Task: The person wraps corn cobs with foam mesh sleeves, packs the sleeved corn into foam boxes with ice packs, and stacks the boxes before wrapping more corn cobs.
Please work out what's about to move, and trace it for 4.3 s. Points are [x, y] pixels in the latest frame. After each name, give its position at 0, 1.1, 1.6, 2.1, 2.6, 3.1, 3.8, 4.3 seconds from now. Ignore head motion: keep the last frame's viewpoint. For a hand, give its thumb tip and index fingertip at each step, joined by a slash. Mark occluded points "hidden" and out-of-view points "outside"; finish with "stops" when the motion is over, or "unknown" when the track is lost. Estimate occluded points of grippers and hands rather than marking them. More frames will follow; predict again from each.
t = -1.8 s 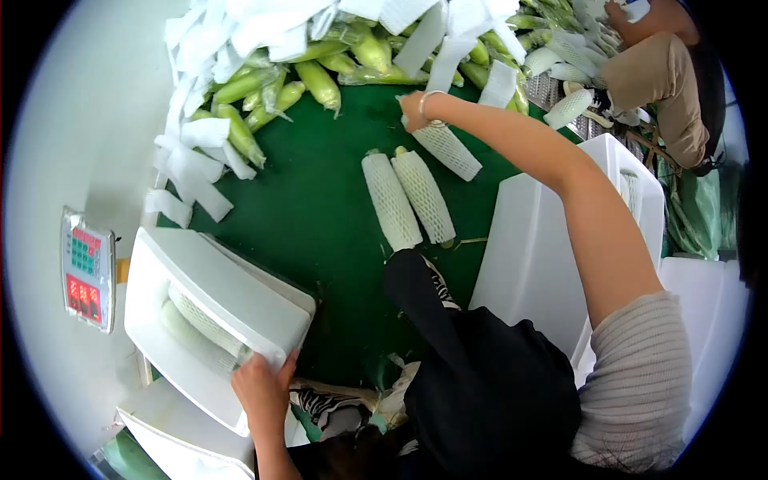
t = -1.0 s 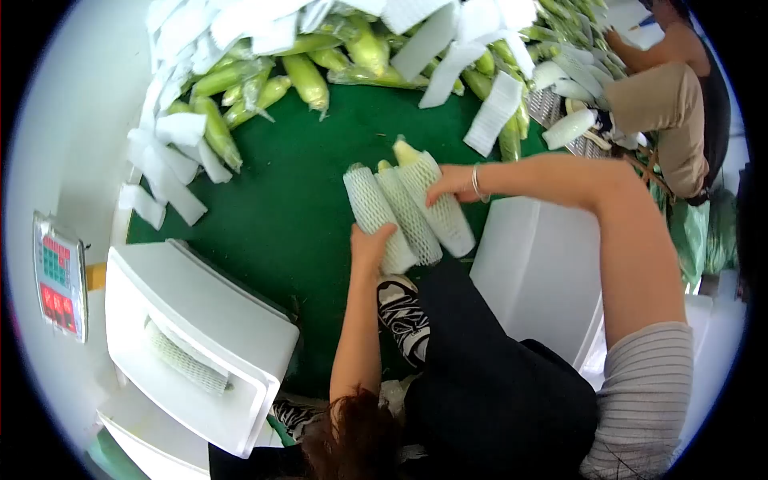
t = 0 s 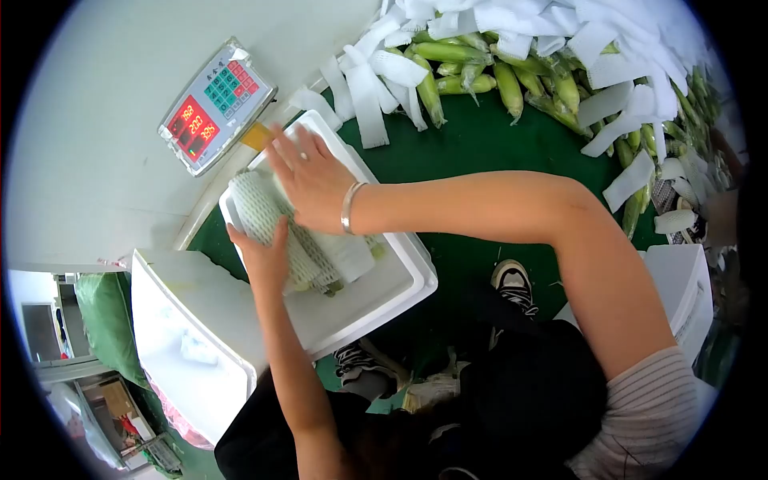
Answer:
sleeved corn cob: [266, 226] [278, 239] stops
sleeved corn cob: [306, 240] [307, 223] stops
white foam mesh sleeve: [629, 181] [632, 195] [502, 185] [465, 147] [476, 181] [513, 210] [492, 222] [515, 227]
green corn cob: [427, 90] [427, 90] [427, 90] [427, 90] [453, 122] [478, 143] [484, 162] [499, 204]
left hand: [281, 225]/[249, 215] [299, 223]/[293, 193] [503, 245]/[500, 236] [485, 230]/[481, 225] [476, 221]/[476, 221] [461, 204]/[466, 198] [479, 174]/[494, 175] [486, 185]/[493, 188]
right hand: [293, 194]/[276, 147] [596, 203]/[590, 191] [495, 155]/[492, 146] [450, 111]/[452, 102] [472, 154]/[480, 150] [497, 178]/[492, 171] [504, 171]/[513, 172] [495, 179]/[496, 187]

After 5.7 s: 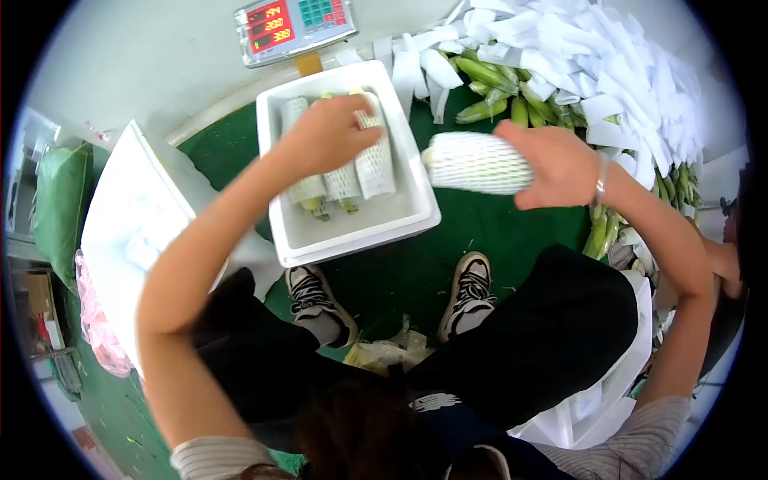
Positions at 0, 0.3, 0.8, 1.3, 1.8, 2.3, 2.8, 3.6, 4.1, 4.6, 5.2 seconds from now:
white foam box: [346, 166] [346, 166] [346, 166] [346, 166] [346, 166] [346, 166] [349, 162] [565, 322] [639, 389] [620, 375] [620, 375]
sleeved corn cob: [371, 146] [368, 124] stops
white foam mesh sleeve: [482, 163] [365, 208] [395, 209] [410, 218] [398, 200] [398, 200] [398, 200] hidden hidden hidden hidden
green corn cob: [478, 163] [347, 212] [347, 213] [357, 209] [343, 209] hidden hidden hidden hidden hidden hidden
ice pack: hidden hidden hidden [228, 297] [126, 230] [375, 196] [633, 445] stops
left hand: [380, 132]/[366, 122] [200, 201]/[204, 190] [129, 291]/[130, 286] [223, 310]/[195, 275] [137, 249]/[109, 212] [385, 208]/[380, 144] [289, 156]/[271, 130] unknown
right hand: [527, 197]/[510, 151] [344, 228]/[353, 220] [358, 226]/[351, 202] [387, 212]/[382, 197] [509, 221]/[513, 208] [522, 276]/[524, 257] [409, 159]/[417, 134] unknown

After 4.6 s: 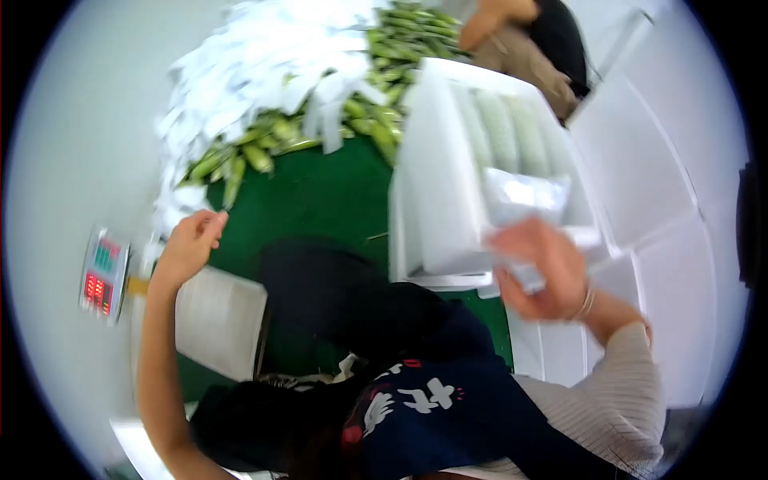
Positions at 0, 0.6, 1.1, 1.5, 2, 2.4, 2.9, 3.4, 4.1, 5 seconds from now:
large foam box of ice packs: [184, 458] [184, 458] [184, 458] [184, 458] [184, 458] [184, 458] [184, 458] [184, 458] [184, 458] outside
left hand: [223, 219]/[221, 229] [259, 373]/[238, 346] [261, 363]/[241, 339] [265, 370]/[247, 345] [265, 374]/[250, 348] [265, 375]/[252, 350] [231, 370]/[212, 346] outside [500, 455]/[509, 452] outside
right hand: [503, 267]/[497, 244] [216, 333]/[197, 324] [221, 291]/[210, 282] [227, 298]/[215, 291] [228, 303]/[218, 297] [229, 303]/[219, 297] [218, 317]/[208, 311] [206, 335]/[196, 333] [141, 322]/[137, 316] [198, 406]/[193, 407]

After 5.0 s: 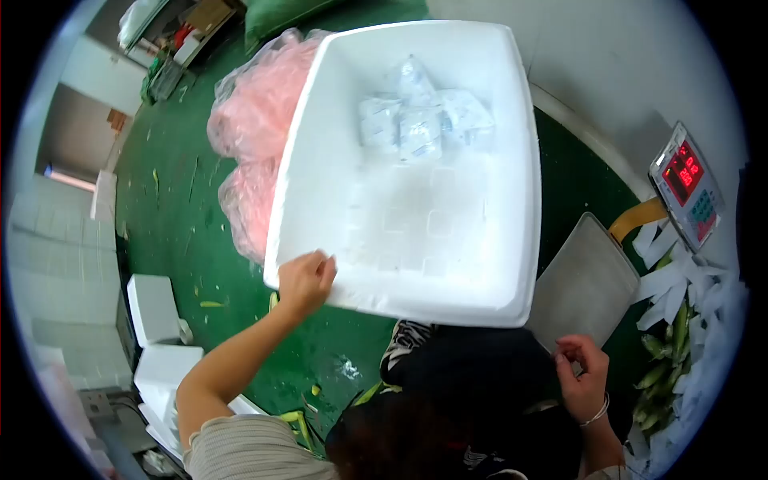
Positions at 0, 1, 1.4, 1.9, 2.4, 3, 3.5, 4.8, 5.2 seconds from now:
large foam box of ice packs: [408, 174] [440, 153] stops
white foam box: [154, 310] [154, 310] [154, 310] [154, 310] [153, 309] [88, 309] outside [563, 295] [551, 296]
left hand: [333, 261]/[323, 271] [216, 396]/[218, 382] [116, 399]/[119, 399] [158, 457]/[160, 459] [62, 273]/[60, 262] [84, 201]/[89, 194] unknown
right hand: [562, 356]/[563, 343] outside/[600, 467] [227, 415]/[252, 408] [95, 283]/[98, 279] [131, 317]/[130, 323] [74, 320]/[75, 319] unknown

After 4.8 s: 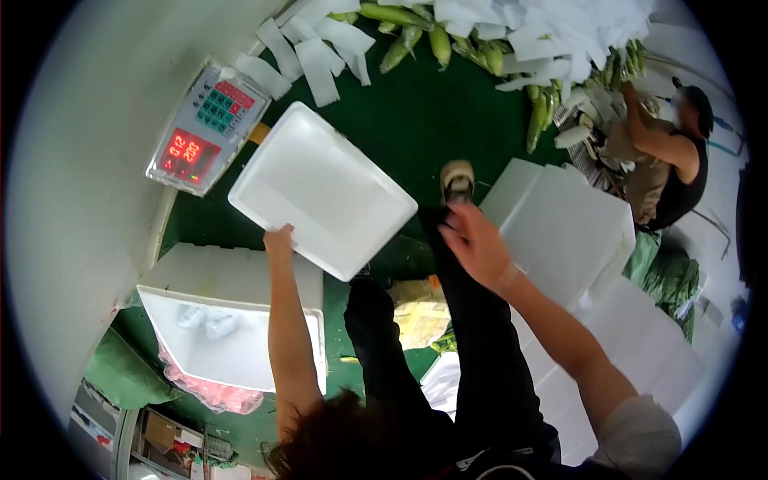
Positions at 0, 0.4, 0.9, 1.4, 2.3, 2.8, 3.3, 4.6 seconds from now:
white foam box: [322, 190] [324, 188] [326, 174] stops
loose white foam sleeves: [318, 70] [318, 70] [318, 59] outside hidden hidden hidden hidden
white foam mesh sleeve: [348, 40] [348, 40] [346, 31] [416, 78] [422, 48] [408, 78] [407, 122] [420, 129]
green corn cob: hidden hidden hidden hidden [401, 12] [398, 31] [425, 99] [417, 124]
left hand: [291, 226]/[282, 224] [287, 229]/[265, 238] [343, 57]/[302, 64] outside [408, 18]/[401, 16] [410, 52]/[410, 56] [406, 99]/[417, 99] [429, 127]/[416, 132]
right hand: [445, 235]/[450, 210] [426, 102]/[426, 101] [359, 35]/[360, 20] [421, 56]/[424, 41] [423, 26]/[421, 23] [425, 33]/[429, 33] [428, 79]/[425, 86] [380, 65]/[388, 55]

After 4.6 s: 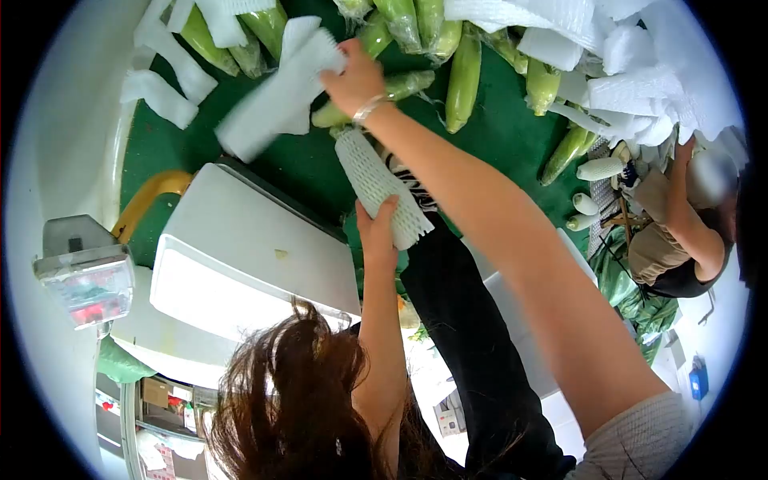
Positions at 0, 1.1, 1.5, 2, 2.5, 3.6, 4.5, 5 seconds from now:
white foam mesh sleeve: [384, 190] [513, 188] stops
green corn cob: [379, 184] [513, 188] stops
white foam mesh sleeve: [278, 98] [385, 86] [392, 176] [396, 87] [448, 140] [519, 193] stops
green corn cob: [372, 98] [372, 98] [403, 109] [391, 100] [446, 140] [519, 193] stops
white foam mesh sleeve: hidden hidden hidden [528, 50] [528, 50] [538, 122] [435, 130] [486, 152]
green corn cob: [463, 78] [463, 78] [463, 78] [463, 78] [463, 78] [486, 72] [431, 131] [478, 153]
left hand: [396, 198]/[379, 188] [354, 98]/[345, 95] [387, 136]/[377, 140] [367, 102]/[368, 115] [429, 172]/[422, 171] [499, 106]/[494, 102] [416, 116]/[403, 124] [493, 168]/[461, 150]
right hand: [323, 74]/[343, 46] [403, 121]/[393, 118] [418, 142]/[404, 150] [419, 97]/[412, 100] [453, 185]/[472, 159] [515, 109]/[510, 106] [440, 126]/[437, 134] [546, 131]/[549, 118]

